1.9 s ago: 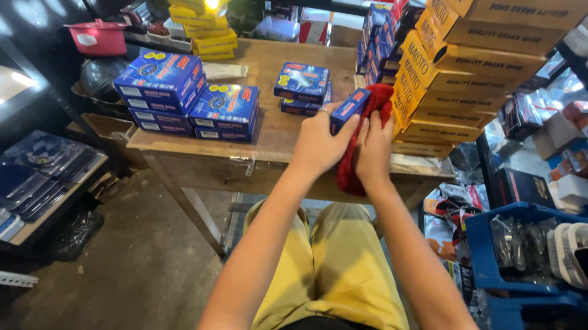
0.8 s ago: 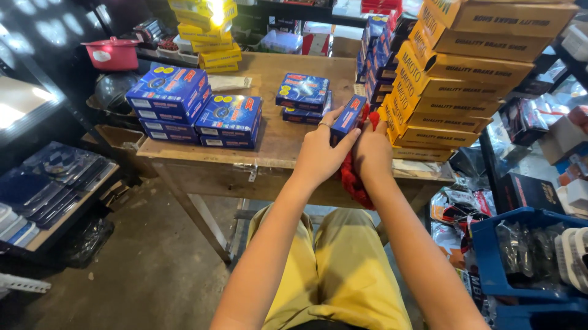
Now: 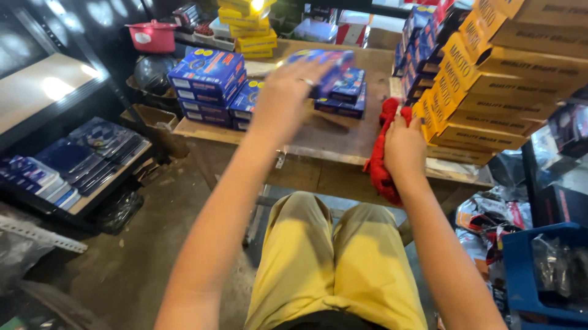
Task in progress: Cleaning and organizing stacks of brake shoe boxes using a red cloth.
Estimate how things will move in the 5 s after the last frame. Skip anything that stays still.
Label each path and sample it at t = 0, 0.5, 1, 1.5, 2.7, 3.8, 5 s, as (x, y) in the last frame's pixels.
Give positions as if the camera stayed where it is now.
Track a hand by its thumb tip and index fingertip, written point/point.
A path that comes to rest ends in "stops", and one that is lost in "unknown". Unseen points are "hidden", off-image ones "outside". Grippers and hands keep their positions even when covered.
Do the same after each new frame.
red cloth: (381, 156) (382, 150) (383, 152) (383, 153) (378, 150) (372, 181) (379, 167)
blue brake shoe box: (317, 72) (276, 89) (261, 88) stops
blue brake shoe box: (347, 84) (347, 84) (347, 84) (347, 84) (358, 91) (368, 115) (350, 128)
left hand: (305, 92)/(334, 58) (298, 118)/(292, 92) (298, 131)/(291, 107) (299, 120)/(283, 98) (365, 123)/(333, 67) (357, 148)/(346, 87) (358, 149)/(337, 77)
right hand: (393, 123)/(397, 117) (391, 121)/(396, 115) (393, 121)/(397, 115) (391, 123)/(395, 117) (378, 123)/(394, 112) (366, 143)/(358, 132) (355, 122)/(335, 115)

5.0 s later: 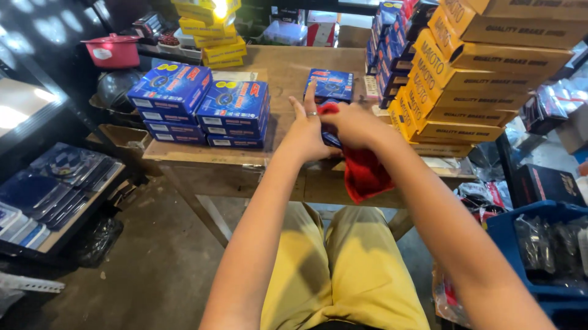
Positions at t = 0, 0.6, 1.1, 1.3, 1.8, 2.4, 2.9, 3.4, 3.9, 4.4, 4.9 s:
red cloth: (363, 170) (368, 165) (363, 172) (362, 166) (364, 163) (351, 168) (356, 170) (364, 152) (363, 146) (358, 145) (356, 153)
blue brake shoe box: (331, 136) (330, 130) (335, 124) (336, 120) (354, 111) (355, 106) (351, 110) (354, 101) (351, 103) (343, 102) (343, 108)
left hand: (341, 153)/(312, 82) (341, 152)/(313, 85) (346, 157)/(329, 105) (349, 143)/(333, 114) (353, 134)/(344, 104) (339, 130)/(329, 117) (337, 135)/(335, 107) (345, 121)/(345, 98) (349, 114)/(341, 99) (349, 103)/(338, 99) (334, 88)/(330, 112)
right hand: (335, 126)/(314, 121) (336, 121)/(319, 113) (355, 130)/(352, 113) (359, 125)/(357, 104) (368, 128)/(361, 99) (353, 127)/(338, 101) (371, 124)/(374, 100) (389, 106)/(399, 81) (371, 94)/(372, 79) (372, 94)/(379, 68) (360, 105)/(363, 94)

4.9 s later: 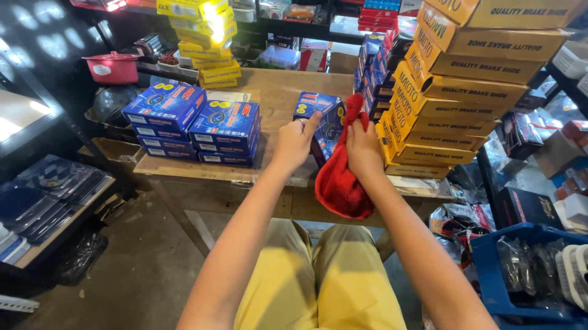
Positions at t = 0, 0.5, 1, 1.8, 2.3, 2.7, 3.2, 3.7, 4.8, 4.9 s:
red cloth: (342, 174) (344, 189) (346, 199) (348, 194) (347, 191) (350, 196) (348, 196) (349, 200) (346, 186) (346, 185)
blue brake shoe box: (328, 131) (311, 130) (333, 138) (320, 146) (312, 143) (334, 159) (342, 154) (336, 149) (225, 109) (219, 109)
left hand: (320, 113)/(316, 134) (291, 110)/(293, 141) (315, 130)/(303, 116) (315, 171)/(325, 136) (298, 166)/(312, 137) (311, 179)/(324, 150) (317, 158)/(347, 143) (345, 148)/(347, 141) (228, 130)/(226, 115) (243, 128)/(247, 106)
right hand: (346, 129)/(349, 119) (335, 160)/(327, 150) (325, 165)/(340, 143) (332, 175)/(334, 148) (332, 171)/(339, 129) (338, 169)/(350, 122) (346, 160)/(344, 140) (347, 156)/(351, 139) (343, 151)/(344, 135) (341, 152)/(348, 130)

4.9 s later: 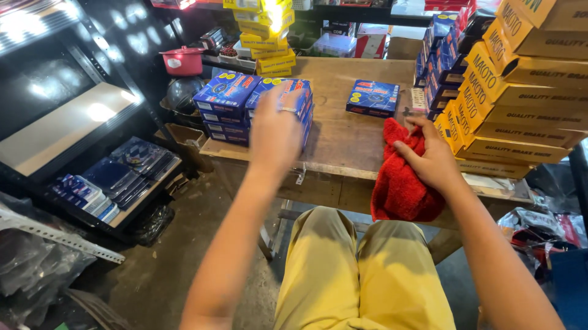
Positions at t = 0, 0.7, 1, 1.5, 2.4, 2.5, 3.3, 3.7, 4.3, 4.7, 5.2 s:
red cloth: (401, 179) (394, 190) (403, 168) (397, 189) (408, 171) (406, 175) (408, 176) (408, 183) (401, 168) (401, 174) (381, 165)
blue brake shoe box: (373, 97) (371, 109) (371, 127) (365, 127) (356, 131) (354, 135) (358, 138) (363, 128) (388, 126) (382, 126) (367, 104)
left hand: (296, 116)/(301, 94) (372, 132)/(386, 122) (357, 146)/(370, 136) (356, 152)/(369, 140) (367, 168)/(382, 146) (375, 165)/(377, 149) (368, 166)/(382, 150) (374, 151)/(373, 139) (398, 135)/(395, 108) (381, 133)/(380, 112) (352, 97)/(364, 113)
right hand: (397, 143)/(406, 120) (382, 158)/(387, 137) (410, 128)/(415, 113) (390, 150)/(385, 144) (367, 116)/(359, 120) (357, 123)/(351, 124) (383, 134)/(355, 132) (400, 147)/(396, 148) (411, 116)/(409, 106) (399, 125)/(392, 115) (385, 138)/(380, 130)

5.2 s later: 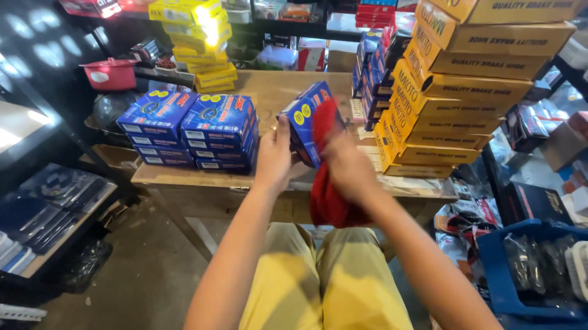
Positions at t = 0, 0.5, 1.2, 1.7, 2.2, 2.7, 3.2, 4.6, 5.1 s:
red cloth: (331, 179) (350, 208) (350, 195) (350, 182) stops
blue brake shoe box: (311, 121) (350, 126) (351, 145) (332, 141) (333, 142) (248, 85) (225, 103) (228, 98) (216, 105)
left hand: (295, 116)/(310, 130) (345, 160)/(338, 131) (346, 175)/(350, 128) (328, 156)/(323, 134) (324, 162)/(316, 139) (230, 100)/(240, 83) (256, 129)/(216, 107) (260, 111)/(228, 95) (245, 127)/(211, 97)
right hand: (332, 152)/(327, 145) (342, 140)/(341, 130) (362, 156)/(370, 121) (361, 141)/(370, 121) (359, 137)/(361, 132) (361, 134)/(360, 131) (355, 136)/(355, 130) stops

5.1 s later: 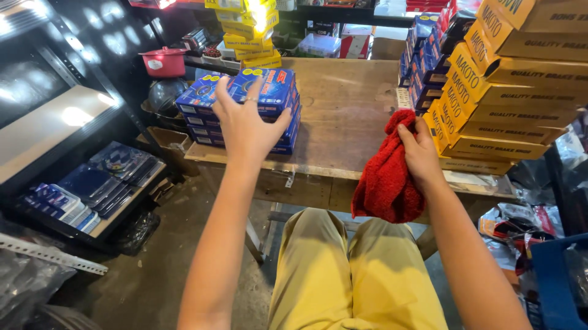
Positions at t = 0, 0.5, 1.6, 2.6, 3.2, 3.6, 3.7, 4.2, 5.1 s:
left hand: (288, 111)/(258, 80) (285, 113)/(262, 89) (264, 147)/(231, 132) (235, 153)/(238, 140) (234, 154)/(235, 141) (243, 151)/(234, 143) (244, 151)/(234, 143) (278, 146)/(236, 139) (295, 149)/(238, 138)

